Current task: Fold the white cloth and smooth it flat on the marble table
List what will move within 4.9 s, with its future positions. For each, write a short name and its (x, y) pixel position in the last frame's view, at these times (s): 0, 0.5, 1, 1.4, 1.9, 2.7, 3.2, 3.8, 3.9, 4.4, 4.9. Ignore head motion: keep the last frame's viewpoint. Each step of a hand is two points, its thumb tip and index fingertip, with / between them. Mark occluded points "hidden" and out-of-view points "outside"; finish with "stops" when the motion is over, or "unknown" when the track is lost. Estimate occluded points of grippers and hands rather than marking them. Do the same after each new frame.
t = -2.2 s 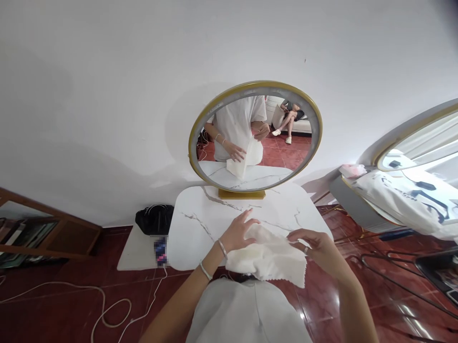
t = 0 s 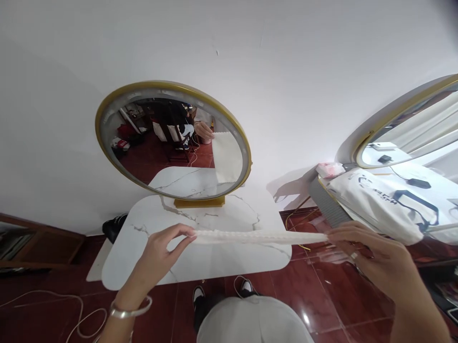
white cloth: (259, 237) (271, 262) (249, 238) (249, 241) (246, 221) (247, 218) (248, 225) (250, 210) (250, 212) (251, 237) (250, 220)
left hand: (193, 237)/(191, 241) (215, 227)/(217, 220) (229, 230)/(226, 219) (237, 215)/(229, 205) (237, 194)/(233, 193) (246, 201)/(244, 191) (241, 238)/(237, 222) (245, 215)/(240, 203) (245, 219)/(240, 206) (244, 253)/(241, 236) (242, 231)/(238, 217)
right hand: (340, 244)/(330, 241) (323, 216)/(324, 208) (266, 224)/(263, 214) (254, 213)/(254, 204) (251, 197)/(252, 190) (245, 192)/(243, 186) (262, 235)/(264, 220) (258, 202)/(260, 192) (259, 207)/(261, 197) (265, 245)/(267, 229) (259, 224)/(261, 210)

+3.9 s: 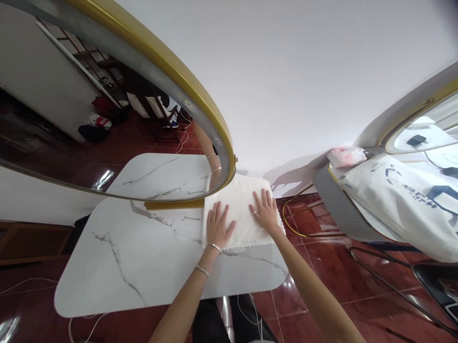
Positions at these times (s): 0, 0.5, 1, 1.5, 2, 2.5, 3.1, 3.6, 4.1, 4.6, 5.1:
white cloth: (240, 212) (240, 245) (239, 223) (215, 243) (212, 246) (206, 246) (162, 257) (174, 249) (137, 253) (132, 257) (136, 232)
left hand: (233, 221)/(228, 205) (230, 264)/(227, 245) (229, 236)/(224, 220) (203, 262)/(200, 244) (177, 216)/(180, 211) (227, 214)/(230, 201) (187, 219)/(196, 208) (218, 221)/(217, 203) (186, 224)/(189, 207) (139, 227)/(138, 213) (138, 202)/(137, 193)
right hand: (251, 205)/(254, 193) (255, 254)/(259, 236) (250, 226)/(253, 211) (228, 248)/(231, 232) (227, 249)/(229, 232) (218, 261)/(219, 241) (173, 268)/(173, 248) (186, 265)/(189, 245) (145, 268)/(150, 247) (146, 252)/(148, 233) (148, 207)/(154, 200)

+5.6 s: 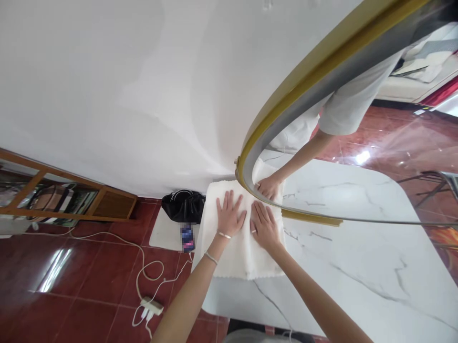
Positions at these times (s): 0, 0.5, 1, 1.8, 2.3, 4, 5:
white cloth: (240, 232) (239, 219) (231, 255) (237, 252) (251, 275) outside hidden
left hand: (244, 209)/(242, 194) (239, 194)/(235, 183) (219, 249)/(215, 230) (229, 240)/(227, 223) (239, 273)/(236, 256) outside unknown
right hand: (252, 218)/(251, 203) (244, 193)/(248, 189) (224, 266)/(222, 244) (229, 260)/(232, 237) (247, 304)/(245, 273) unknown

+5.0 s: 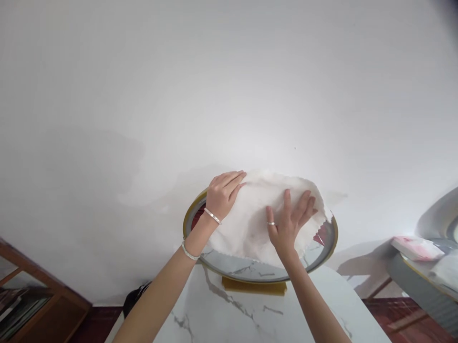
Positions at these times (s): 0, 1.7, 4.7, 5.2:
white cloth: (261, 215) (231, 239) (261, 248) (253, 265)
left hand: (243, 183)/(246, 175) (190, 233)/(189, 223) (236, 245)/(225, 231) (232, 265)/(220, 255)
right hand: (269, 207)/(288, 190) (213, 231)/(215, 221) unknown

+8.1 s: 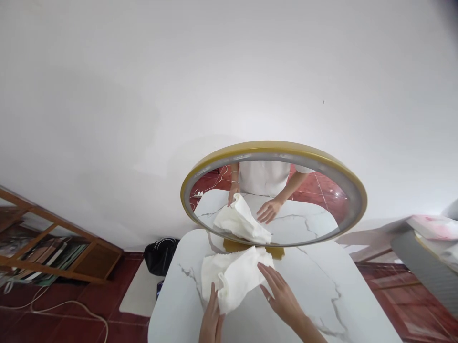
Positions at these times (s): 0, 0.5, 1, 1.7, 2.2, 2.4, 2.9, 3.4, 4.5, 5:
white cloth: (235, 276) (234, 296) (240, 304) (236, 306) (234, 308) (233, 307) (236, 310) (236, 319) outside outside
left hand: (218, 311)/(214, 288) (208, 335)/(204, 308) (216, 342)/(230, 336) (198, 332)/(197, 332) (190, 333)/(184, 334) (188, 336)/(184, 339) outside (167, 320)/(171, 312) outside (302, 292)/(307, 293)
right hand: (263, 283)/(257, 266) (262, 293)/(249, 291) outside/(275, 342) (286, 337)/(286, 331) (286, 327)/(284, 322) (284, 324)/(283, 321) (289, 324)/(288, 320) (329, 336)/(327, 322) outside (452, 305)/(443, 297)

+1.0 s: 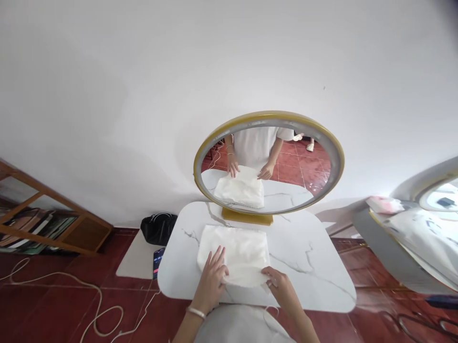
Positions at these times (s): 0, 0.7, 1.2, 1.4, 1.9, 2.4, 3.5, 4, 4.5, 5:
white cloth: (236, 254) (234, 254) (232, 255) (232, 254) (235, 255) (240, 250) (370, 278) (354, 292) (303, 266) (298, 260)
left hand: (217, 279)/(228, 275) (203, 272)/(201, 273) (196, 273)/(190, 275) (196, 273)/(190, 278) (195, 283)/(194, 286) (185, 251)/(186, 249) (301, 280)/(293, 283) (288, 234)/(291, 237) (276, 233)/(271, 221) (279, 227)/(273, 216)
right hand: (271, 284)/(262, 278) (272, 270)/(271, 269) (273, 262)/(270, 262) (272, 261)/(270, 261) (276, 259)/(275, 259) (306, 253)/(304, 249) outside/(450, 288) (382, 238)/(378, 237) (317, 223)/(317, 217) (291, 229)/(290, 219)

